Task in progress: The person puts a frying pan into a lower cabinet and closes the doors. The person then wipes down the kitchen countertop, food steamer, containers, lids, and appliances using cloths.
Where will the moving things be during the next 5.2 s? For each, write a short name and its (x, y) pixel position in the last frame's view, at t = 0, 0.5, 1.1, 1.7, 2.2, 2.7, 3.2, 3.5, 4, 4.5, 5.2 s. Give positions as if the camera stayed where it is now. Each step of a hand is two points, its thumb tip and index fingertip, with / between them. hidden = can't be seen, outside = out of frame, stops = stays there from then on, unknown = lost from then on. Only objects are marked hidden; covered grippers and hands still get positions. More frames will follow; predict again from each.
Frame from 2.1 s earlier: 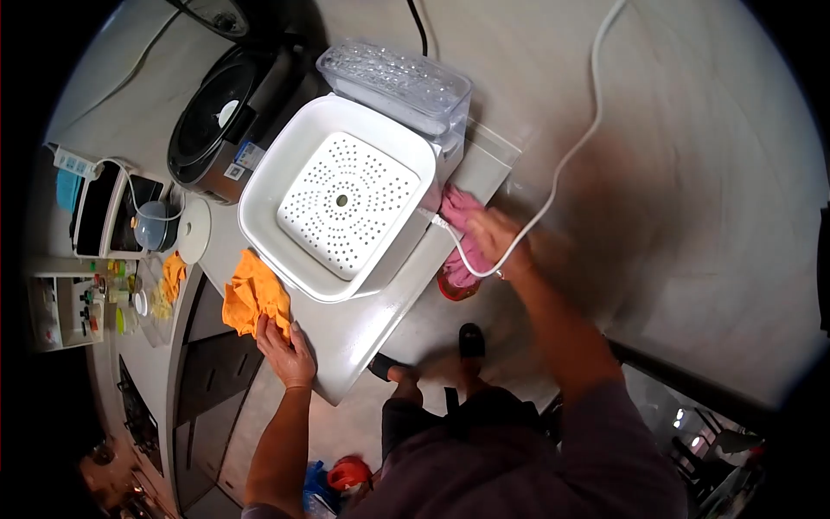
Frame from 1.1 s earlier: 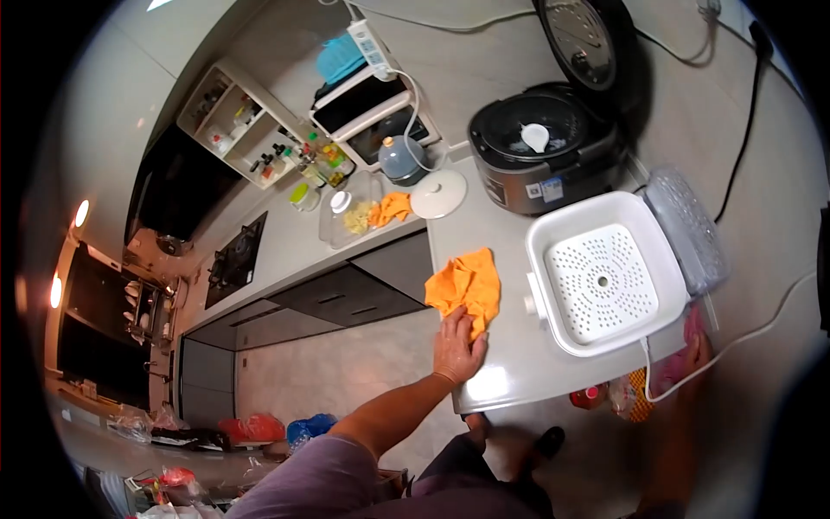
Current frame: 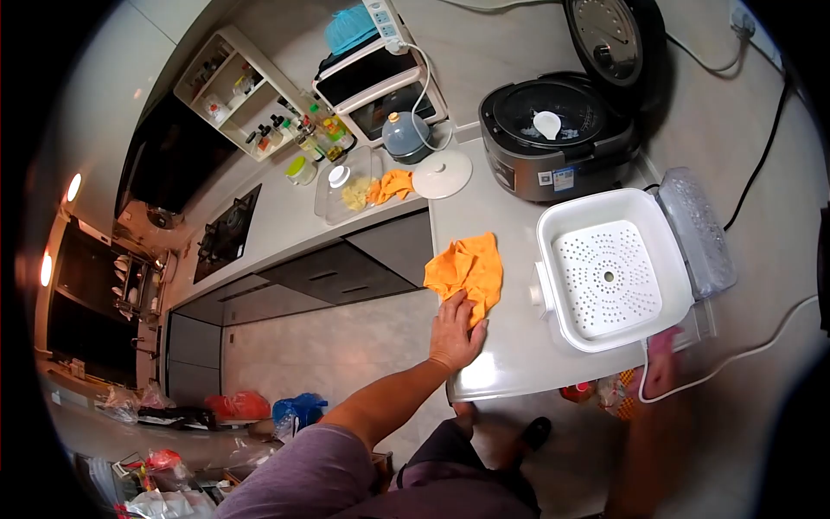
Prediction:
pink cloth: (659, 350) (661, 346) (632, 372) (685, 344) (688, 341) (648, 374) (680, 341) (641, 370) (646, 372) (676, 323) (584, 366)
right hand: (662, 357)/(666, 345) (663, 355)/(667, 345) (646, 358)/(647, 347) (677, 353)/(678, 349) (683, 350)/(683, 346) (675, 354)/(675, 353) (672, 353)/(672, 350) (665, 359)/(668, 352) (671, 354)/(674, 349) (671, 343)/(673, 341) (552, 381)/(573, 366)

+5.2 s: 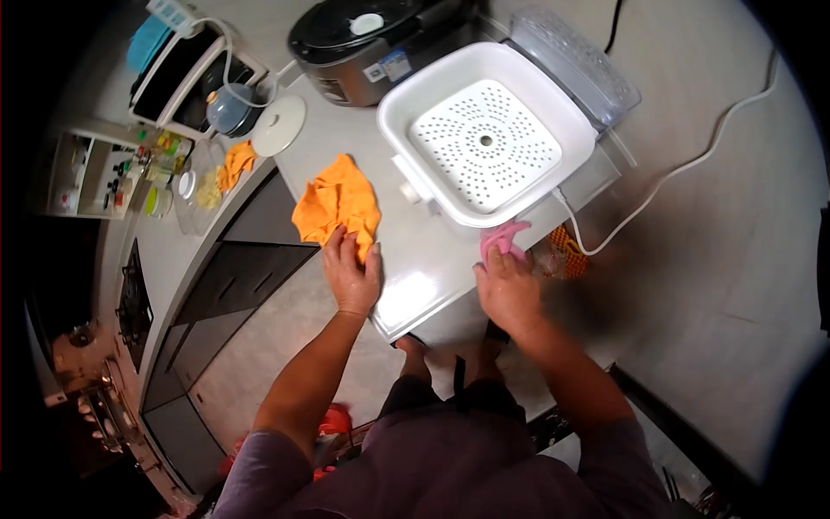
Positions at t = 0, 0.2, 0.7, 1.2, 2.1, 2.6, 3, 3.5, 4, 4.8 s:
pink cloth: (503, 241) (455, 268) (432, 281) (389, 286) (320, 215) (395, 275) (373, 260) (351, 171) (345, 151) (281, 113)
large orange cloth: (337, 205) (337, 206) (300, 324) (322, 338) (307, 382) (292, 386) (266, 291) (268, 170) (269, 165) (209, 229)
round white lid: (278, 126) (278, 126) (278, 126) (278, 126) (278, 126) (278, 126) (278, 126) (285, 121) (283, 131) (222, 203)
left hand: (373, 249)/(355, 237) (361, 250)/(346, 243) (278, 338)/(286, 339) (307, 343)/(310, 346) (296, 390)/(301, 390) (279, 381)/(283, 385) (255, 287)/(246, 270) (277, 121)/(270, 112) (269, 126)/(266, 124) (205, 198)/(203, 194)
right hand: (476, 271)/(492, 247) (429, 287)/(442, 269) (396, 321)/(414, 266) (328, 273)/(358, 227) (301, 222)/(318, 176) (399, 286)/(389, 254) (353, 254)/(381, 216) (321, 176)/(354, 134) (323, 158)/(350, 121) (266, 137)/(261, 124)

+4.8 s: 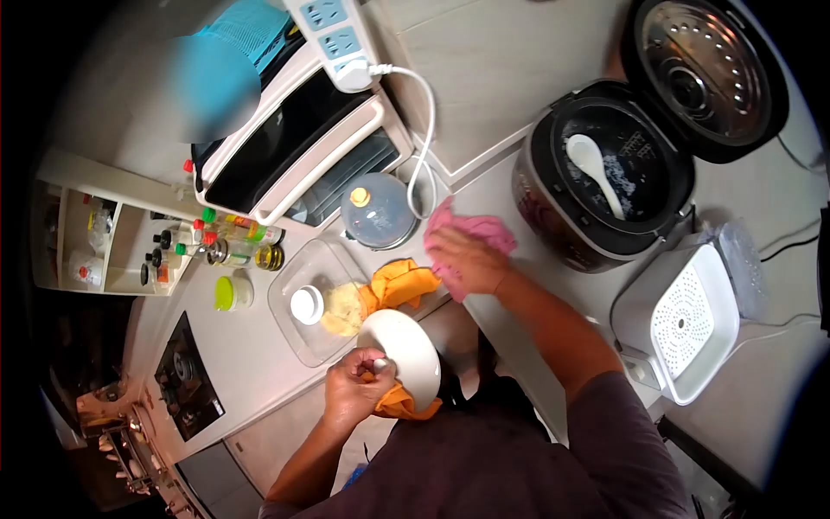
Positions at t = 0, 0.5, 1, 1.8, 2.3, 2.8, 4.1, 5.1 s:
pink cloth: (469, 241) (565, 345) (564, 359) (566, 354) (565, 353) (554, 348) (534, 338) (317, 338)
large orange cloth: (402, 402) (459, 308) (463, 301) (452, 370) (424, 358) (422, 359) (368, 392) (262, 460)
round white lid: (399, 358) (473, 263) (474, 241) (423, 279) (428, 286) (446, 298) (459, 251) (459, 251)
clear steamer lid with white knob: (316, 302) (316, 302) (316, 302) (316, 302) (316, 302) (316, 302) (316, 302) (238, 422)
left hand: (392, 365)/(382, 357) (480, 269)/(465, 256) (486, 245)/(474, 234) (401, 261)/(436, 251) (411, 257)/(441, 250) (416, 283)/(434, 278) (353, 351)/(337, 342) (220, 434)/(219, 428)
right hand: (448, 271)/(437, 249) (542, 362)/(542, 352) (541, 379)/(543, 372) (538, 373)/(539, 365) (535, 372)/(538, 362) (530, 368)/(531, 354) (514, 352)/(513, 342) (312, 330)/(315, 317)

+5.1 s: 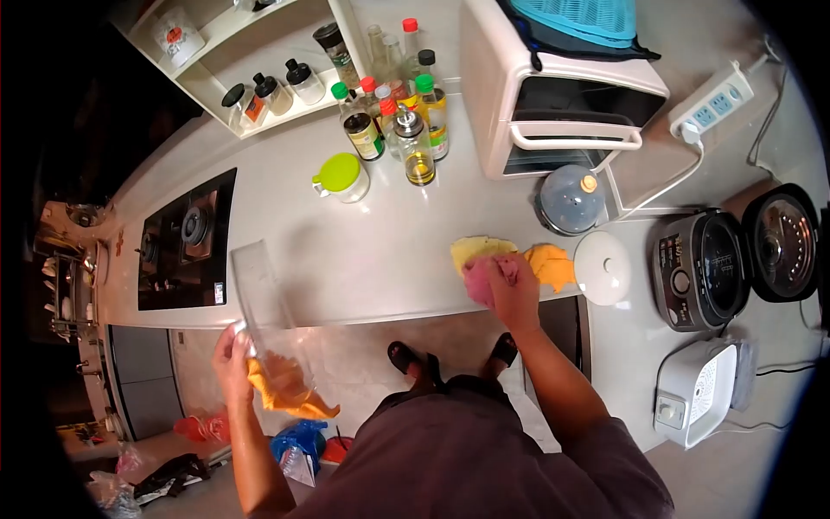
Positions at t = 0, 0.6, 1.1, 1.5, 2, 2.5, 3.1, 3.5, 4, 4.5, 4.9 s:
pink cloth: (488, 276) (543, 270) (470, 233) (466, 264) (381, 236) (324, 245) (509, 267) (546, 271) (325, 295) (254, 297) (323, 245)
large orange cloth: (288, 389) (276, 407) (268, 414) (263, 408) (253, 392) (264, 379) (357, 317) (410, 320) (320, 347) (231, 401) (218, 359)
clear steamer lid with white knob: (268, 327) (258, 357) (249, 359) (234, 364) (219, 346) (250, 317) (389, 274) (463, 245) stops
pale yellow cloth: (480, 252) (572, 219) (566, 261) stops
left hand: (242, 334)/(240, 325) (232, 365)/(234, 359) (223, 363)/(227, 357) (215, 368)/(220, 363) (217, 366)/(221, 360) (228, 328)/(233, 320) (369, 280)/(388, 273) (418, 270)/(429, 277) (307, 310)/(321, 313) (217, 377)/(227, 379) (207, 346)/(216, 345)
right hand: (490, 267)/(496, 256) (541, 250)/(549, 235) (437, 239)/(448, 220) (446, 282)/(443, 265) (376, 258)/(369, 244) (331, 264)/(323, 255) (509, 273)/(508, 258) (562, 267)/(557, 256) (331, 309)/(327, 291) (254, 321)/(245, 299) (312, 253)/(315, 235)

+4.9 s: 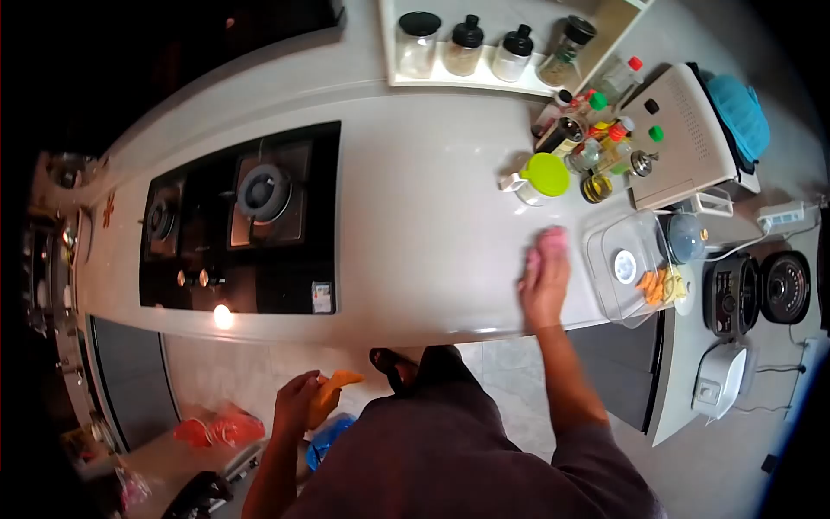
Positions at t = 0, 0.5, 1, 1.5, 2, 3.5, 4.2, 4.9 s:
pink cloth: (546, 256) (522, 264) (557, 189) (499, 123) (454, 100) (516, 281) (503, 272) (475, 242)
large orange cloth: (332, 392) (500, 228) (479, 236) (358, 346) (328, 406) (471, 217) (465, 220) (423, 267)
small jug with green lid: (541, 179) (542, 178) (463, 202) (320, 300) (289, 375) (492, 133) (470, 126) (491, 127)
left hand: (314, 377)/(318, 371) (503, 193)/(496, 183) (448, 239)/(442, 233) (329, 347)/(325, 343) (308, 412)/(307, 407) (485, 172)/(477, 173) (493, 173)/(482, 163) (411, 216)/(420, 199)
right hand: (522, 261)/(534, 242) (504, 285)/(517, 258) (541, 193)/(557, 178) (478, 128)/(490, 114) (447, 107)/(455, 93) (516, 303)/(512, 282) (516, 251)/(503, 244) (515, 233)/(507, 222)

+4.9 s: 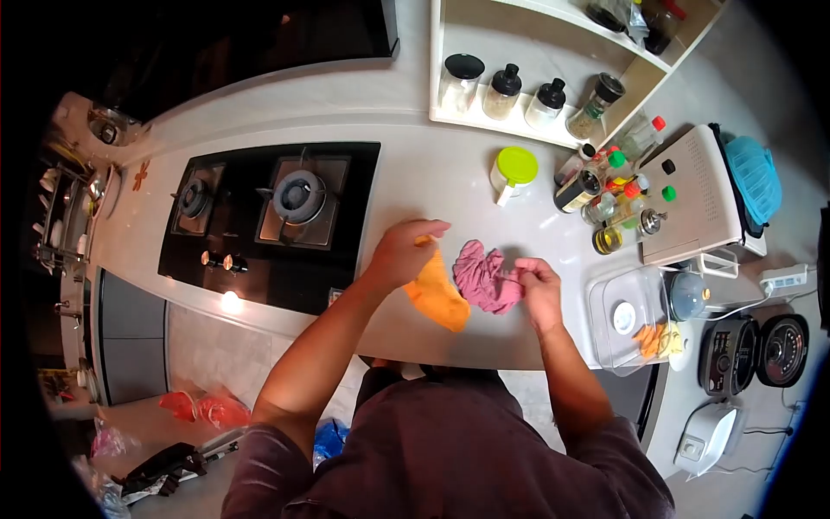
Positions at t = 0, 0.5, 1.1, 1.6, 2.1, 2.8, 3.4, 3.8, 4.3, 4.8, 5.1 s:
pink cloth: (486, 276) (554, 342) (407, 284) (397, 303) (325, 299) (425, 276) (425, 300) (379, 282) (420, 289) (418, 293) (388, 265)
large orange cloth: (436, 291) (586, 269) (550, 272) (551, 321) stops
left hand: (433, 244)/(443, 230) (583, 257)/(603, 237) (390, 286)/(397, 269) (372, 300)/(383, 285) (322, 261)/(333, 251) (385, 267)/(391, 249) (340, 276)/(408, 262) (355, 259)/(352, 235) (357, 302)/(366, 285) (371, 376)/(367, 364) (361, 396)/(357, 386)
right hand: (524, 273)/(518, 262) (565, 325)/(558, 311) (520, 297)/(540, 272) (423, 297)/(421, 256) (454, 263)/(448, 254) (453, 247)/(447, 241) (436, 243)/(422, 221) (449, 265)/(447, 244) (486, 286)/(462, 277) (421, 314)/(401, 290) (379, 289)/(375, 262)

